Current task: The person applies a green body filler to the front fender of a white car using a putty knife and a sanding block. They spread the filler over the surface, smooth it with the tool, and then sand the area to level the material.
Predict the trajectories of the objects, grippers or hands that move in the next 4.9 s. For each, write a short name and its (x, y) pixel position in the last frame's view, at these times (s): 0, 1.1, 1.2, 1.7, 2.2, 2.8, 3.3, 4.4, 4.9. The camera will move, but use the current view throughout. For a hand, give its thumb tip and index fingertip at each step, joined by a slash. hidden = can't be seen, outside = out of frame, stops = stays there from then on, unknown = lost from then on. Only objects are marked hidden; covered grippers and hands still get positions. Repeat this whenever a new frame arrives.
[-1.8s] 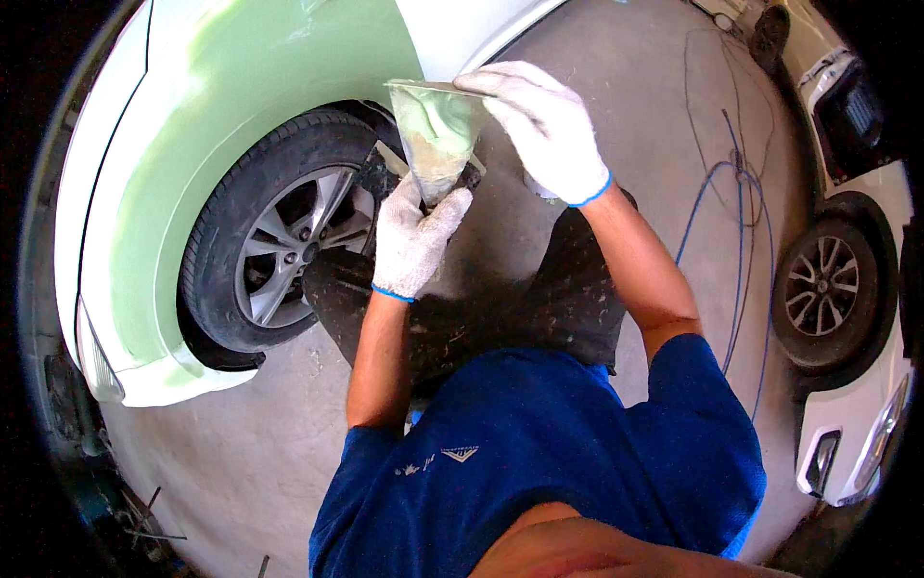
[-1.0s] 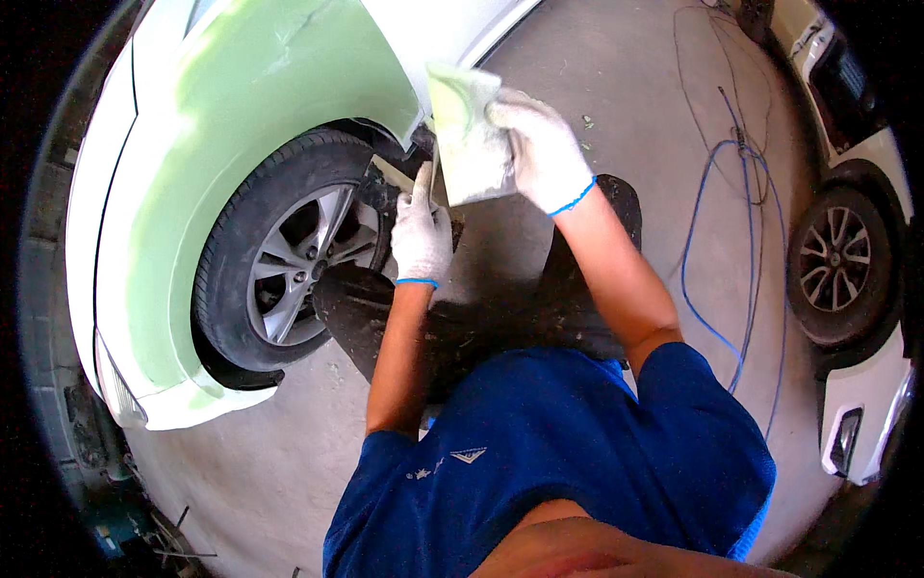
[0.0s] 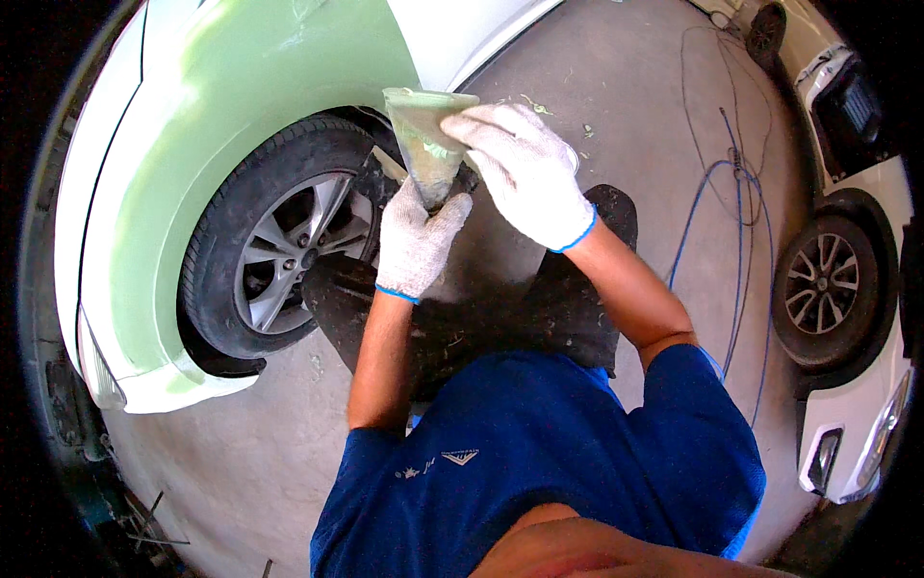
triangular putty knife with handle: (429, 150) (423, 162) (388, 163) (403, 162) (420, 158) (447, 136) (383, 148) (438, 144) (442, 130)
flat rectangular filler spreader: (440, 104) (469, 128) (491, 100) (414, 124) (423, 119) (471, 176) (513, 78) (444, 81) (476, 162)
left hand: (462, 200)/(448, 176) (428, 212)/(411, 170) (430, 203)/(410, 180) (437, 205)/(420, 179) (455, 206)/(440, 173) (434, 177)/(413, 124) (427, 193)/(417, 187) (464, 202)/(454, 171) (431, 174)/(410, 121)
right hand: (481, 139)/(460, 121) (497, 104)/(479, 84) (515, 90)/(509, 70) (464, 151)/(442, 130) (481, 125)/(453, 111) (481, 128)/(461, 118) (539, 75)/(535, 57) (499, 92)/(474, 78) (485, 125)/(461, 113)

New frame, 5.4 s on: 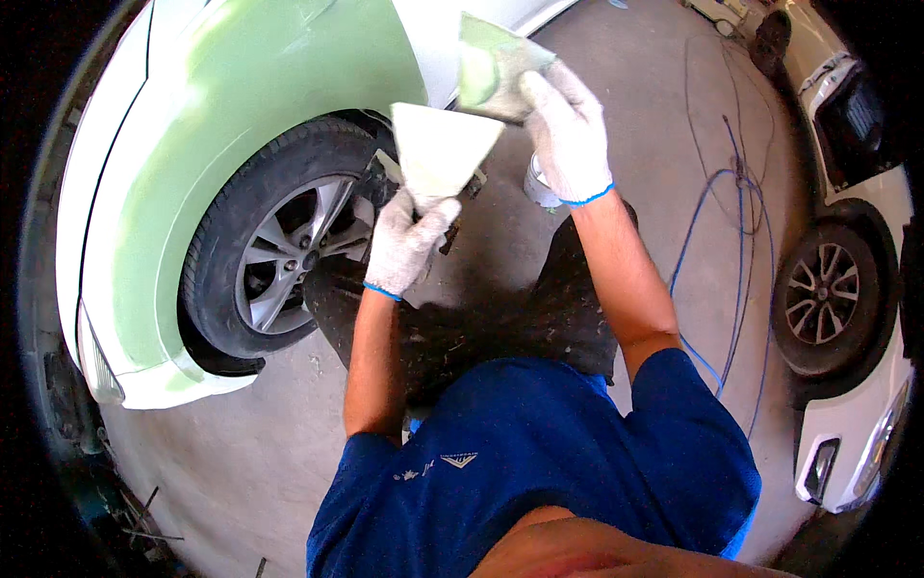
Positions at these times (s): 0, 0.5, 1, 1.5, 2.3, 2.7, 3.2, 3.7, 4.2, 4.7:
triangular putty knife with handle: (439, 153) (420, 142) (436, 145) (443, 129) (434, 154) (388, 144) (435, 157) (430, 158) (415, 153) (429, 152)
flat rectangular filler spreader: (501, 71) (432, 153) (447, 87) (485, 164) (492, 85) (499, 126) (476, 146) (446, 107) (437, 109) (439, 95)
left hand: (449, 203)/(444, 197) (444, 194)/(431, 168) (465, 201)/(452, 175) (423, 183)/(423, 126) (459, 201)/(446, 187) (434, 188)/(407, 173) (439, 211)/(420, 162) (447, 208)/(437, 197) (449, 204)/(437, 181) (455, 210)/(444, 182)
right hand: (528, 82)/(515, 61) (483, 158)/(461, 138) (495, 100)/(475, 87) (490, 121)/(468, 107) (519, 90)/(511, 75) (513, 115)/(503, 103) (496, 120)/(474, 108) (482, 119)/(469, 107) (485, 128)/(466, 107) (491, 101)/(466, 88)

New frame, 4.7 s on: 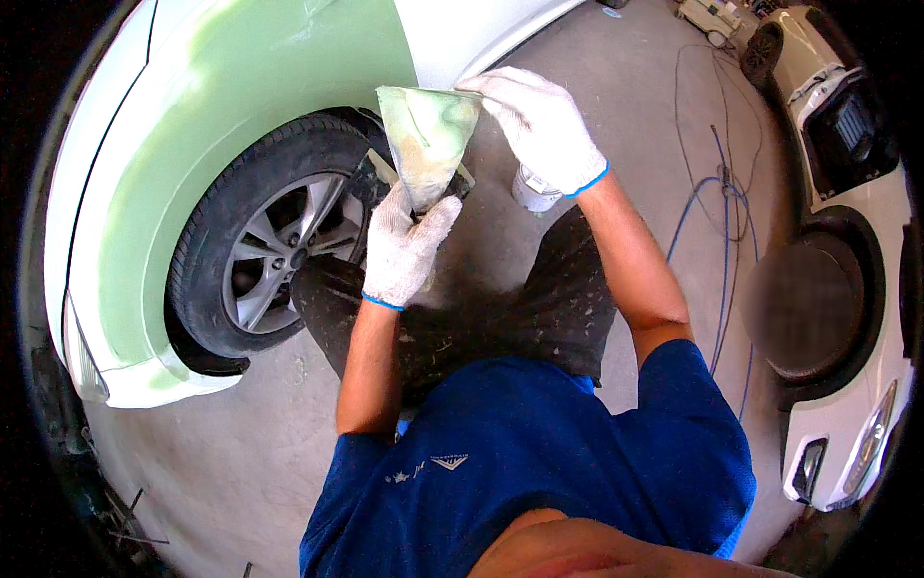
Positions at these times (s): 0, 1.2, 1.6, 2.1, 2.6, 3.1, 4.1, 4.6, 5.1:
triangular putty knife with handle: (427, 149) (440, 150) (437, 152) (431, 153) (438, 156) (435, 164) (431, 164) (393, 148) (276, 150)
flat rectangular filler spreader: (442, 92) (494, 127) (471, 105) (478, 105) (499, 80) (502, 151) (513, 201) (440, 144) (467, 125)
left hand: (452, 208)/(441, 180) (452, 198)/(437, 189) (453, 200)/(441, 189) (448, 199)/(439, 194) (448, 200)/(435, 191) (454, 222)/(447, 217) (448, 223)/(442, 209) (425, 214)/(412, 182) (322, 207)/(303, 192)
right hand: (492, 100)/(469, 87) (503, 123)/(495, 108) (503, 119)/(493, 103) (504, 109)/(497, 90) (524, 86)/(521, 70) (524, 124)/(513, 106) (520, 165)/(493, 146) (470, 175)/(444, 152) (492, 120)/(478, 93)

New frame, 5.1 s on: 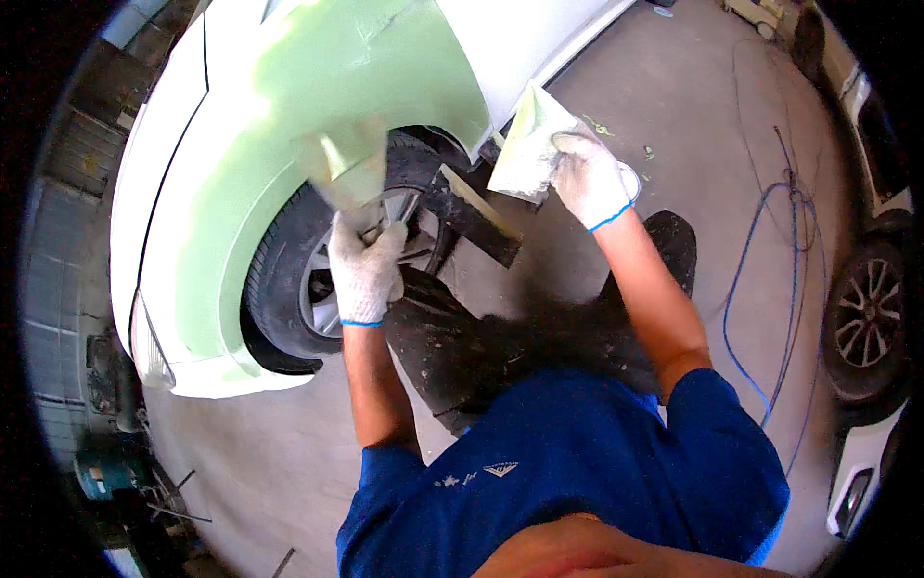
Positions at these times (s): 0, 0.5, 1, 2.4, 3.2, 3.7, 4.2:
triangular putty knife with handle: (349, 171) (153, 159) (116, 78) (114, 92) stops
flat rectangular filler spreader: (533, 143) (470, 72) outside hidden (292, 69) outside outside
left hand: (397, 224)/(377, 209) (200, 183)/(190, 190) (135, 90)/(131, 108) (134, 91)/(132, 103) (133, 97)/(134, 106) (136, 98)/(138, 98) (136, 102)/(138, 96)
right hand: (557, 138)/(541, 110) (484, 51)/(474, 39) outside (375, 23)/outside (306, 93)/(289, 65) outside outside

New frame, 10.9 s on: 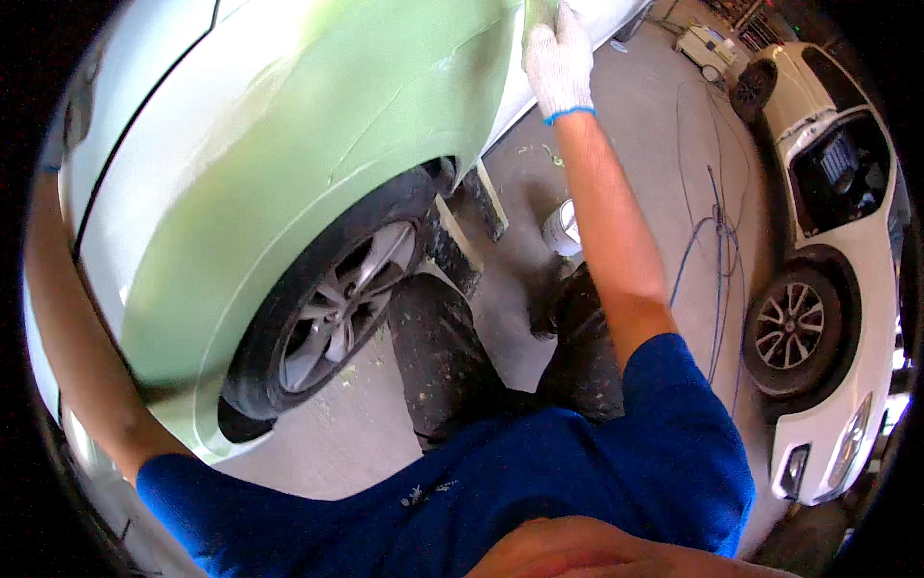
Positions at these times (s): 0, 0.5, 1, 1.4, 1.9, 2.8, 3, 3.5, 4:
flat rectangular filler spreader: (540, 20) outside (467, 13) (398, 49) (269, 159) hidden hidden hidden (246, 149)
right hand: (524, 28)/outside (520, 2)/outside (484, 3)/outside (397, 48)/outside (319, 202)/(287, 139) (503, 7)/outside (492, 4)/outside (428, 19)/outside (274, 195)/(256, 117)

